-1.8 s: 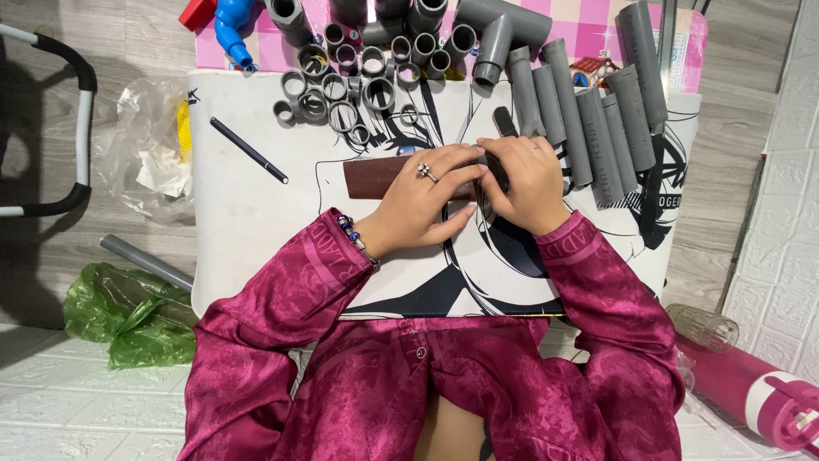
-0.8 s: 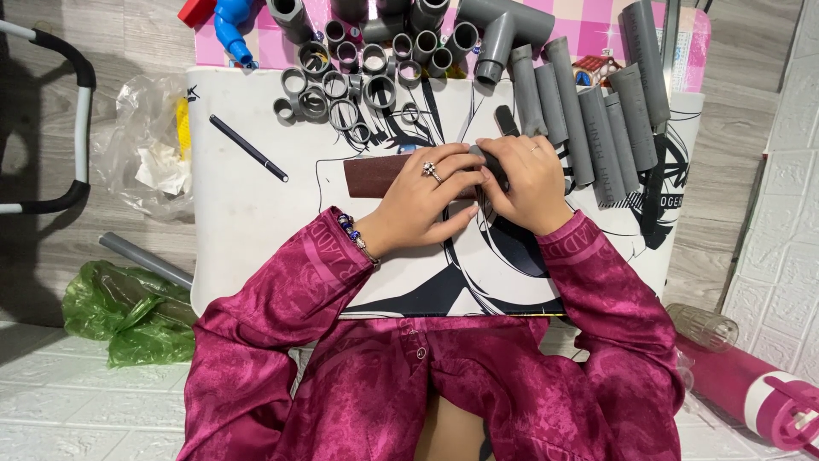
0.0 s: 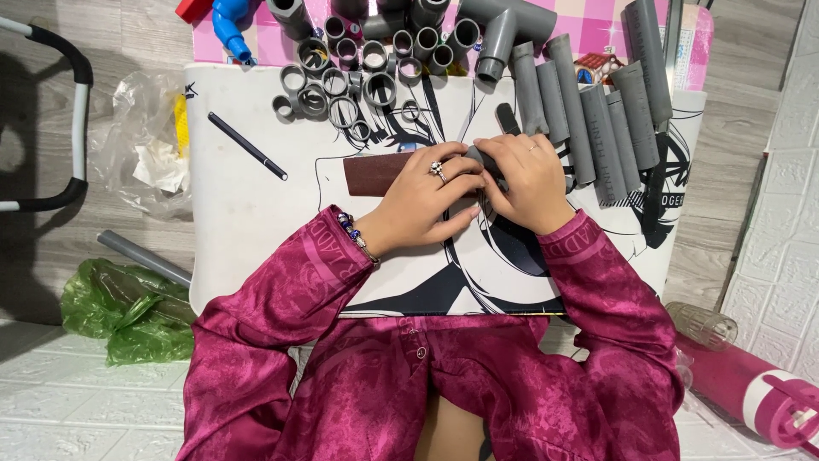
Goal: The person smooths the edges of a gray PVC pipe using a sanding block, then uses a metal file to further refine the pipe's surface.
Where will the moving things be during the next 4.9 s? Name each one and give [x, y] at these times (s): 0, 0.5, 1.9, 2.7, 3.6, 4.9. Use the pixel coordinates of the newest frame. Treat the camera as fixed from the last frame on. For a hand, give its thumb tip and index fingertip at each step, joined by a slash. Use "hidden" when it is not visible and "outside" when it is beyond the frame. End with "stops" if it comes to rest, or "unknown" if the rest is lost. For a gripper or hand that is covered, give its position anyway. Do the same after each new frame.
gray PVC pipe with tapered tip: [491, 165] [490, 164] [488, 165] [498, 160] [529, 150] [529, 151]
left hand: [479, 206]/[484, 180] [479, 206]/[483, 183] [479, 205]/[477, 189] [477, 201]/[486, 166] [465, 190]/[471, 138] [465, 191]/[472, 138]
right hand: [479, 168]/[473, 140] [478, 170]/[473, 140] [480, 172]/[473, 142] [483, 161]/[484, 136] [488, 150]/[467, 153] [488, 152]/[465, 151]

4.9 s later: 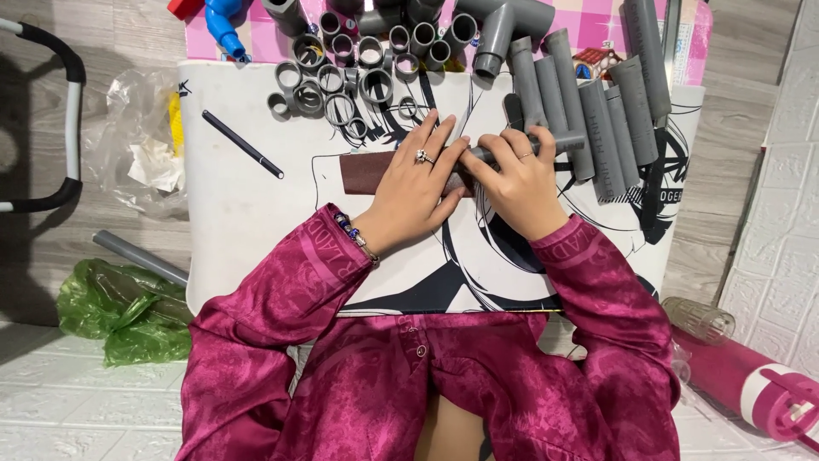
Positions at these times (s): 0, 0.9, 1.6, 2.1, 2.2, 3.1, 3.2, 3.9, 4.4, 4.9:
right hand: [484, 150]/[461, 149] [470, 159]/[462, 150] [471, 164]/[461, 149] [468, 168]/[461, 149] stops

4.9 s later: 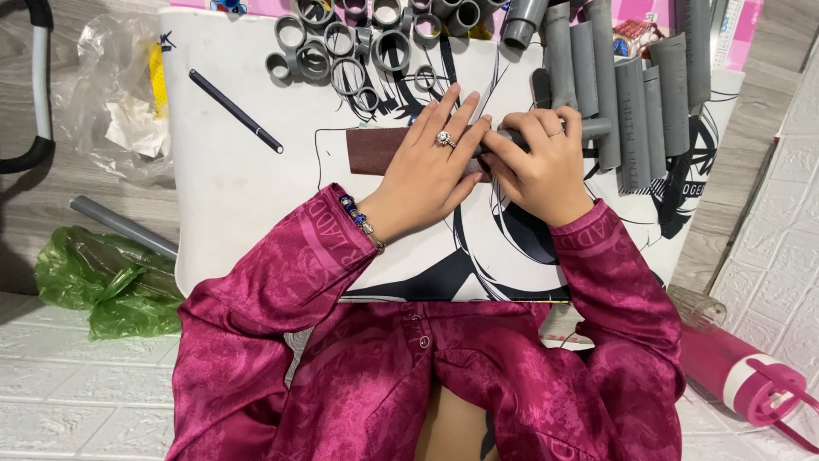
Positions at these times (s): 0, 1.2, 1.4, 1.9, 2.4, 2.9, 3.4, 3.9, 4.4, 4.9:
left hand: [478, 172]/[489, 116] [477, 171]/[485, 121] [478, 169]/[482, 118] [477, 170]/[482, 120] [478, 165]/[484, 111] [480, 158]/[488, 105] [478, 153]/[486, 101] [473, 147]/[482, 97] [472, 146]/[483, 96] [473, 150]/[493, 101]
right hand: [485, 149]/[480, 129] [485, 151]/[479, 140] [483, 144]/[477, 133] [482, 153]/[481, 136] [475, 140]/[475, 128] [481, 141]/[477, 123] [480, 140]/[476, 120] [478, 135]/[470, 114] [481, 128]/[471, 116] [487, 139]/[483, 125]

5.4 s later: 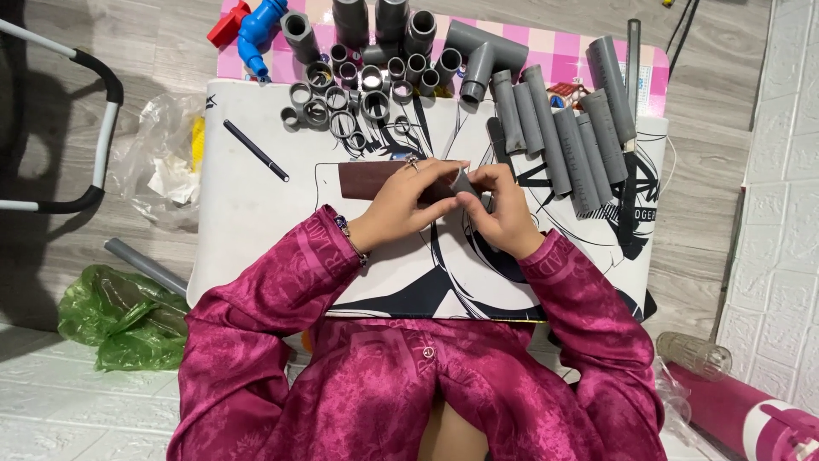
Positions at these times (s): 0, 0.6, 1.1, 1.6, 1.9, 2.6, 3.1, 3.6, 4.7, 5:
gray PVC pipe with tapered tip: [473, 195] [481, 205] [489, 197] [488, 194] [491, 192] [492, 199] [524, 204] [491, 218] [502, 198] [496, 202]
left hand: [460, 203]/[464, 166] [445, 188]/[452, 158] [448, 181]/[461, 146] [444, 177]/[453, 142] [443, 174]/[454, 145] [439, 160]/[446, 171] [427, 158]/[433, 134] [437, 165]/[441, 148] stops
right hand: [462, 192]/[475, 179] [479, 195]/[465, 174] [459, 194]/[455, 163] [454, 186]/[452, 161] [459, 181]/[458, 157] [457, 192]/[461, 150] [477, 190]/[476, 181] [452, 194]/[461, 188] [455, 184]/[468, 179] [454, 185]/[465, 177]

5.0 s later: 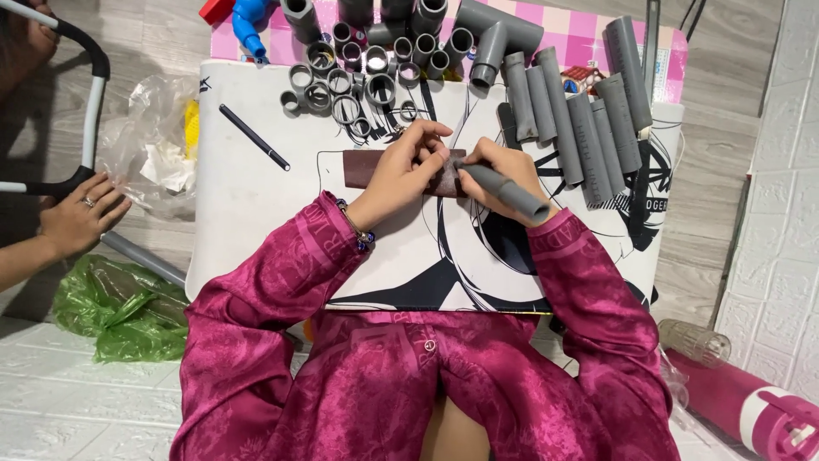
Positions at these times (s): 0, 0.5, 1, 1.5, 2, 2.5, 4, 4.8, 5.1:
gray PVC pipe with tapered tip: [504, 190] [505, 192] [511, 189] [513, 187] [489, 208] [534, 202] [542, 197] stops
left hand: [442, 151]/[448, 133] [442, 151]/[449, 134] [441, 153]/[447, 134] [452, 191]/[443, 163] [453, 191]/[443, 163] [438, 163]/[473, 149] [395, 125]/[441, 117] [474, 224]/[483, 172] [457, 191]/[481, 164]
right hand: [460, 171]/[472, 163] [461, 178]/[474, 169] [461, 187]/[474, 175] [465, 185]/[476, 174] [455, 183]/[470, 172] [479, 189]/[490, 170] [498, 178]/[496, 165] [506, 173]/[502, 160] [501, 172]/[500, 164]

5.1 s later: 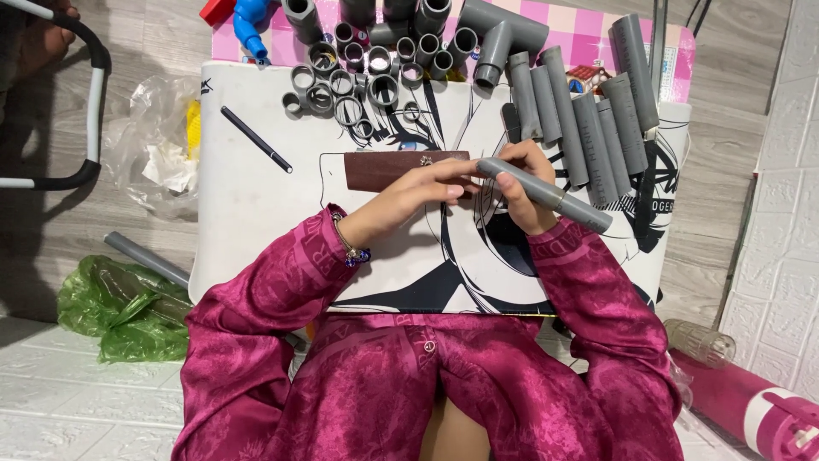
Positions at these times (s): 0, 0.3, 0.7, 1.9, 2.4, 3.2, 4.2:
gray PVC pipe with tapered tip: [544, 195] [542, 196] [540, 194] [541, 189] [539, 209] [548, 205] [504, 204]
left hand: [456, 191]/[482, 163] [467, 200]/[476, 190] [467, 218]/[469, 216] [469, 229]/[478, 216] [465, 195]/[468, 192] [459, 176]/[464, 180] [479, 237]/[495, 200]
right hand: [501, 171]/[501, 162] [490, 186]/[487, 181] [490, 198]/[484, 202] [496, 198]/[487, 203] [483, 196]/[489, 188] [498, 193]/[495, 190] [469, 266]/[477, 263]

